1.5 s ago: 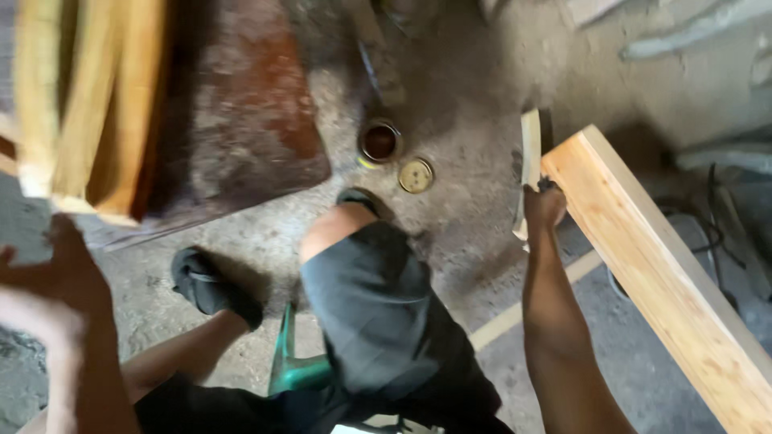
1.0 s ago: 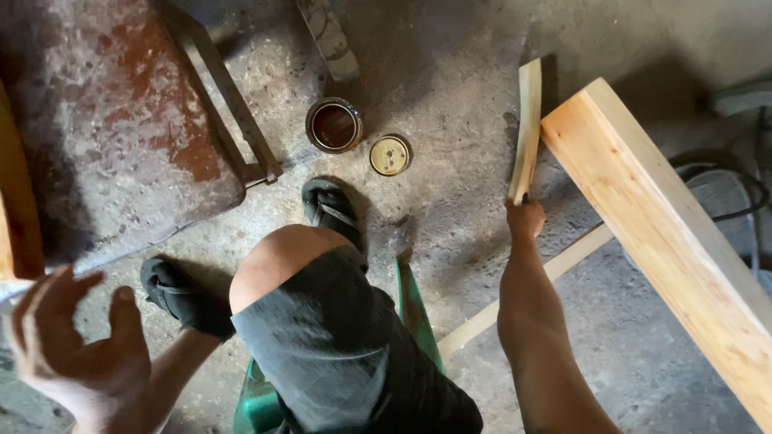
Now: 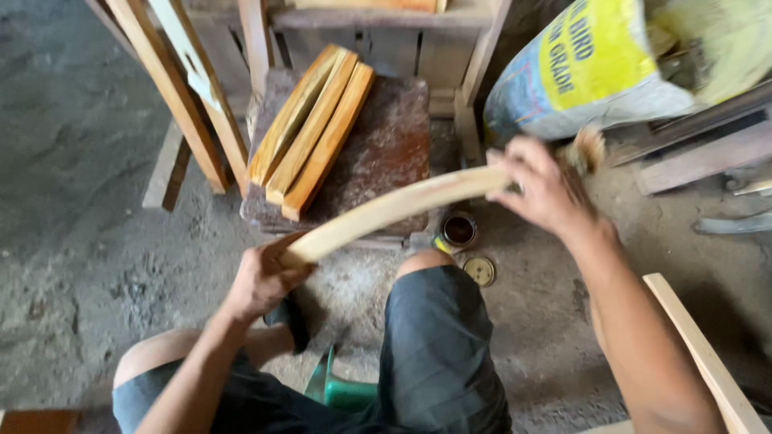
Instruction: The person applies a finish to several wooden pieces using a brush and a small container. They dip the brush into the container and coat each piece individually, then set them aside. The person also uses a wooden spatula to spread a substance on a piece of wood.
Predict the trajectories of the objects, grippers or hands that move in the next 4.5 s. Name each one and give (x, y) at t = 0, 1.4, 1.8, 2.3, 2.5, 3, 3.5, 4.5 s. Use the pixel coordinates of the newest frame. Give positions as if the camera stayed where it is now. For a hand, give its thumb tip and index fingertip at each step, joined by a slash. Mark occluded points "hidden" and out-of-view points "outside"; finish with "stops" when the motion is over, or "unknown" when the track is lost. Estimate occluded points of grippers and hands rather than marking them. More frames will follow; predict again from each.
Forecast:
curved wooden slat: (392, 207) (345, 167) (337, 168) (323, 167) (325, 170) (327, 167) (325, 159) (328, 166)
yellow-handled paintbrush: (572, 160) (494, 232) (522, 190) (319, 224) (367, 159) (358, 167) (332, 198) (382, 137)
left hand: (309, 262)/(304, 231) (313, 250)/(295, 245) (300, 248)/(288, 228) (285, 245)/(275, 223) (286, 244)/(274, 220) (285, 242)/(277, 218) (286, 240)/(270, 214) (283, 231)/(279, 223)
right hand: (500, 192)/(497, 155) (503, 233)/(503, 230) (533, 194)/(535, 189) (325, 207)/(324, 196) (345, 173)/(345, 164) (361, 164)/(361, 155) (325, 202)/(322, 194) (393, 141)/(392, 133)

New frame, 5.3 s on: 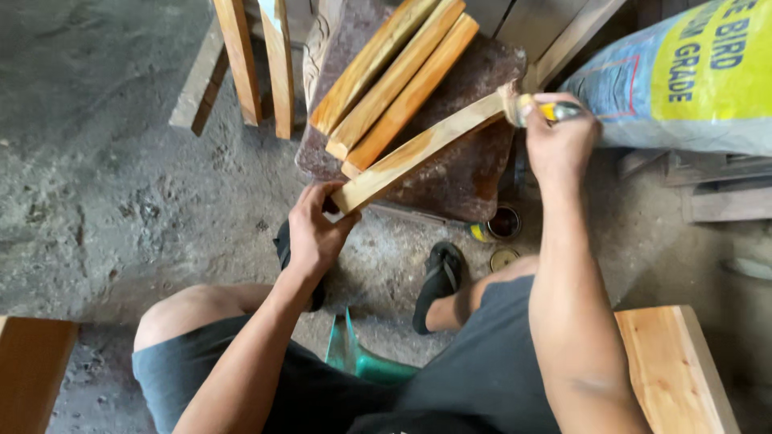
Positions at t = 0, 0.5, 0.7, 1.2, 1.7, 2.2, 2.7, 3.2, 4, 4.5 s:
curved wooden slat: (422, 147) (422, 161) (421, 150) (430, 154) (427, 160) (431, 155) (419, 172) (432, 168) (428, 167) (445, 177)
yellow-handled paintbrush: (540, 111) (473, 155) (498, 126) (395, 201) (385, 206) (390, 214) (502, 134) (536, 110) (397, 204) (440, 178)
left hand: (356, 220)/(341, 191) (357, 216)/(345, 186) (357, 216)/(345, 188) (363, 212)/(323, 165) (363, 213)/(323, 164) (359, 211)/(324, 161) (348, 232)/(343, 210) (358, 242)/(340, 222) (352, 223)/(359, 225) (366, 221)/(356, 192)
right hand: (507, 121)/(513, 117) (472, 141)/(473, 142) (468, 144)/(472, 143) (400, 194)/(401, 187) (392, 202)/(395, 195) (401, 213)/(402, 199) (506, 131)/(505, 130) (520, 117)/(520, 117) (408, 196)/(408, 189) (414, 190)/(417, 186)

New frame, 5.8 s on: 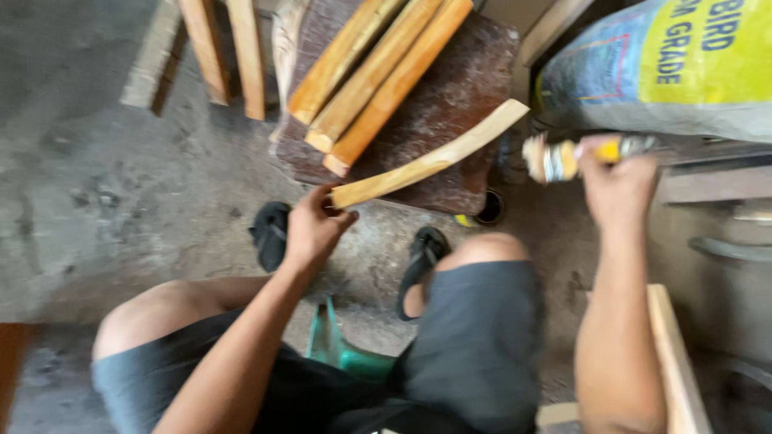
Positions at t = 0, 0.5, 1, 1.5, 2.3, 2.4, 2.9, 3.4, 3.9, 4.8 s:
curved wooden slat: (434, 162) (445, 160) (445, 157) (445, 156) (429, 163) (432, 158) (415, 157) (431, 129) (432, 149) (439, 149)
yellow-handled paintbrush: (585, 154) (522, 202) (506, 202) (538, 222) (540, 129) (500, 149) (456, 142) (396, 174) (434, 168) (541, 119)
left hand: (349, 209)/(335, 186) (346, 191)/(325, 187) (353, 192)/(336, 191) (347, 189)/(344, 193) (338, 191)/(338, 206) (338, 190)/(338, 203) (329, 181)/(330, 209) (368, 180)/(348, 152) (336, 166)/(323, 184) (356, 177)/(355, 171)
right hand: (573, 151)/(573, 150) (518, 195)/(524, 197) (504, 200)/(513, 204) (530, 219)/(535, 223) (512, 142)/(515, 134) (515, 140)/(518, 132) (445, 155)/(444, 144) (406, 160)/(403, 155) (412, 180)/(412, 170) (521, 118)/(524, 121)

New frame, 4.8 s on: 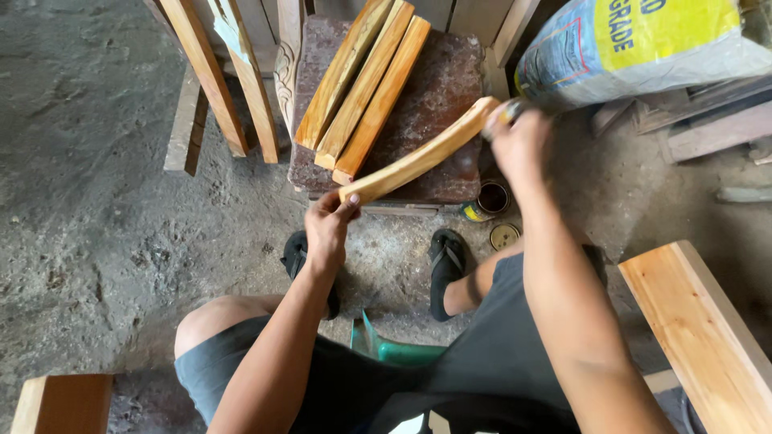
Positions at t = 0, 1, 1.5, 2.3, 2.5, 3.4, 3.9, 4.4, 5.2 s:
curved wooden slat: (422, 159) (419, 145) (411, 144) (406, 149) (416, 142) (408, 149) (414, 147) (409, 150) (420, 136)
yellow-handled paintbrush: (504, 117) (391, 177) (417, 147) (475, 104) (489, 89) (420, 156) (384, 182) (490, 107) (598, 155)
left hand: (354, 196)/(353, 191) (358, 207)/(339, 179) (354, 207)/(336, 181) (350, 205)/(332, 179) (349, 207)/(331, 182) (350, 209)/(322, 191) (353, 205)/(321, 168) (353, 207)/(319, 171) (333, 181)/(352, 203)
right hand: (487, 120)/(490, 122) (394, 168)/(397, 163) (417, 147)/(415, 142) (467, 108)/(464, 105) (483, 97)/(486, 93) (421, 152)/(420, 144) (386, 182)/(389, 178) (492, 94)/(500, 99) (598, 153)/(596, 155)

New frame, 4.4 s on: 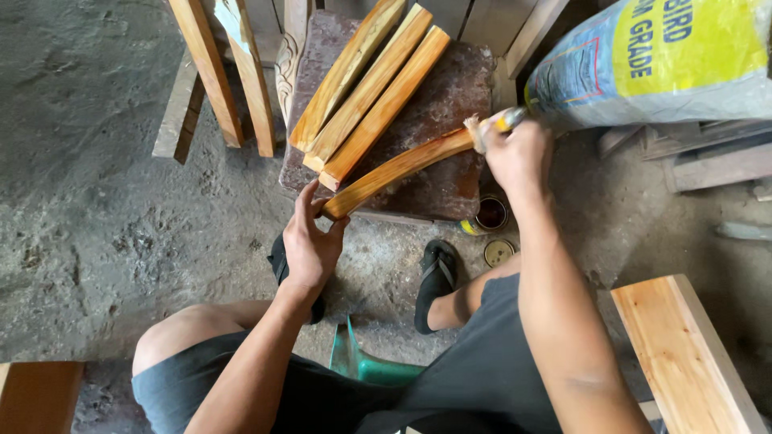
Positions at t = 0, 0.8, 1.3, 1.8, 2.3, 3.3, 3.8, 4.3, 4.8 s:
curved wooden slat: (410, 160) (423, 145) (423, 145) (409, 133) (420, 140) stops
yellow-handled paintbrush: (497, 125) (603, 182) (555, 177) (509, 143) (523, 250) (518, 243) (522, 244) (510, 227) hidden
small yellow-green varnish can: (486, 216) (486, 216) (486, 216) (486, 216) (486, 216) (486, 216) (486, 216) (486, 198) (488, 205)
round metal can lid: (499, 253) (499, 253) (499, 253) (499, 253) (504, 239) (492, 205) (493, 203) (486, 192) hidden
left hand: (347, 217)/(314, 179) (329, 187)/(347, 210) (375, 213)/(361, 184) (368, 208)/(355, 195) (385, 195)/(377, 160) (386, 213)/(382, 176) (385, 213)/(380, 174) (385, 216)/(375, 178) (324, 214)/(300, 175)
right hand: (500, 112)/(508, 117) (603, 180)/(601, 181) (562, 177)/(560, 173) (510, 157)/(512, 148) (502, 253)/(523, 242) (480, 224)/(503, 207) (485, 226)/(501, 215) (474, 198)/(485, 188) (475, 223)/(496, 189)

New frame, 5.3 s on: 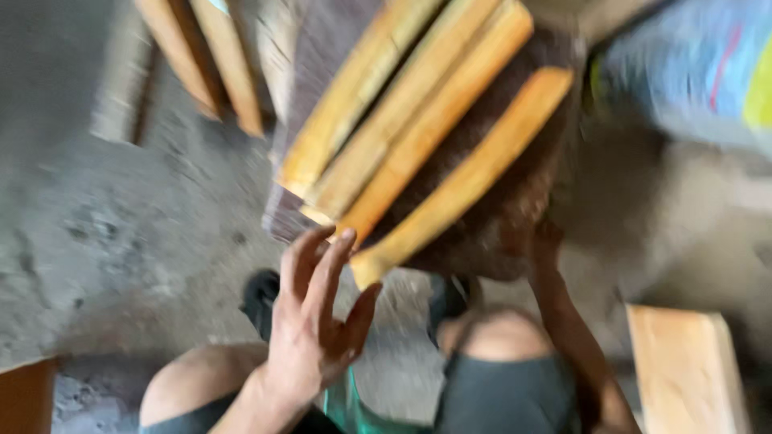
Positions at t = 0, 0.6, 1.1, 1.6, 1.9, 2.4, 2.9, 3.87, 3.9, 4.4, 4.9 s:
yellow-handled paintbrush: hidden (670, 330) (477, 400) outside outside outside outside outside stops
small yellow-green varnish can: (561, 283) (622, 353) outside outside outside outside outside outside stops
left hand: (371, 295)/(347, 241) outside outside unknown
right hand: (523, 246)/(538, 218) (613, 364)/(678, 293) outside/(543, 299) outside outside outside outside outside outside outside unknown

